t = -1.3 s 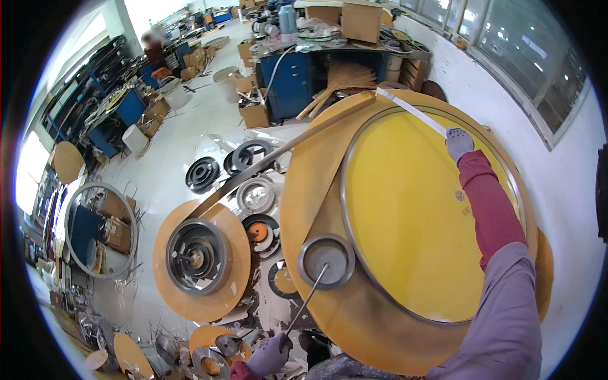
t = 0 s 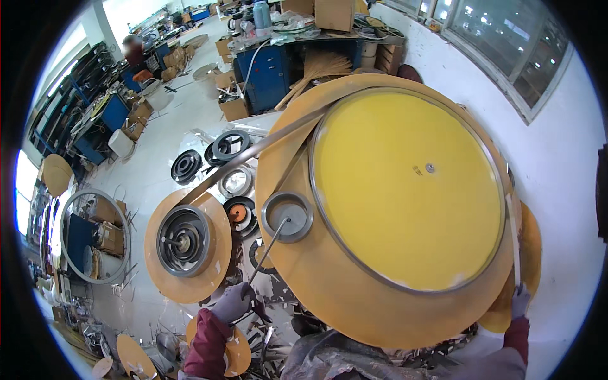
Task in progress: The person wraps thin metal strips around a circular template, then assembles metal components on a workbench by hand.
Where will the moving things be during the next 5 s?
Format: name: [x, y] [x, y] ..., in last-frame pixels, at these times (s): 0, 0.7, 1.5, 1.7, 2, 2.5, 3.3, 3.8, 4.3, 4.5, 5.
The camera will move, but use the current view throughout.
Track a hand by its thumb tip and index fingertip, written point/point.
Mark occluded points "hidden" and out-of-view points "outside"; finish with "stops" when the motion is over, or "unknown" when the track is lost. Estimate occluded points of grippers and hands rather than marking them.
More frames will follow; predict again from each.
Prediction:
large yellow circular template: [407, 186] [411, 186] [408, 189] [405, 195] [400, 201] [419, 188] [408, 186] [412, 186] stops
short flat metal strip: [515, 242] [514, 240] [426, 319] [394, 277] [368, 201] [408, 312] [483, 251] [430, 224] [353, 189] [321, 174] [502, 273]
thin metal rod: [267, 252] [263, 237] [259, 254] [257, 259] [262, 260] [273, 255] [277, 262] [273, 257] [276, 263] [286, 268] [272, 267]
small round steel spool: [287, 218] [289, 206] [286, 226] [282, 230] [283, 230] [297, 224] [301, 231] [296, 224] [299, 231] [308, 235] [295, 234]
left hand: [249, 295]/[251, 294] [241, 279]/[245, 279] [237, 290]/[239, 285] [236, 296]/[238, 292] [243, 297]/[244, 297] [240, 297]/[243, 295] [252, 300]/[255, 301] [253, 300]/[256, 300] [255, 309]/[258, 308] [265, 312]/[267, 313] [255, 309]/[257, 312]
right hand: [519, 290]/[522, 286] [514, 284]/[519, 282] outside/[457, 377] [440, 346]/[446, 333] [410, 285]/[413, 292] outside [469, 300]/[473, 293] [477, 313]/[484, 308] [354, 305]/[355, 300] [337, 269]/[336, 266] [485, 302]/[485, 299]

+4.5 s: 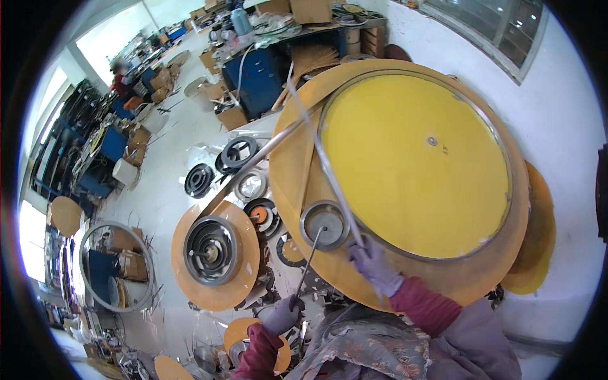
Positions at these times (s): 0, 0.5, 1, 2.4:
short flat metal strip: [326, 166] [514, 229] [515, 235] [510, 212]
thin metal rod: [310, 260] [296, 263] [294, 257] [296, 255]
small round steel spool: [325, 225] [312, 228] [312, 222] [312, 218]
right hand: [358, 252]/[356, 249] [503, 260]/[503, 257] [505, 267]/[503, 263] [491, 263]/[498, 253]

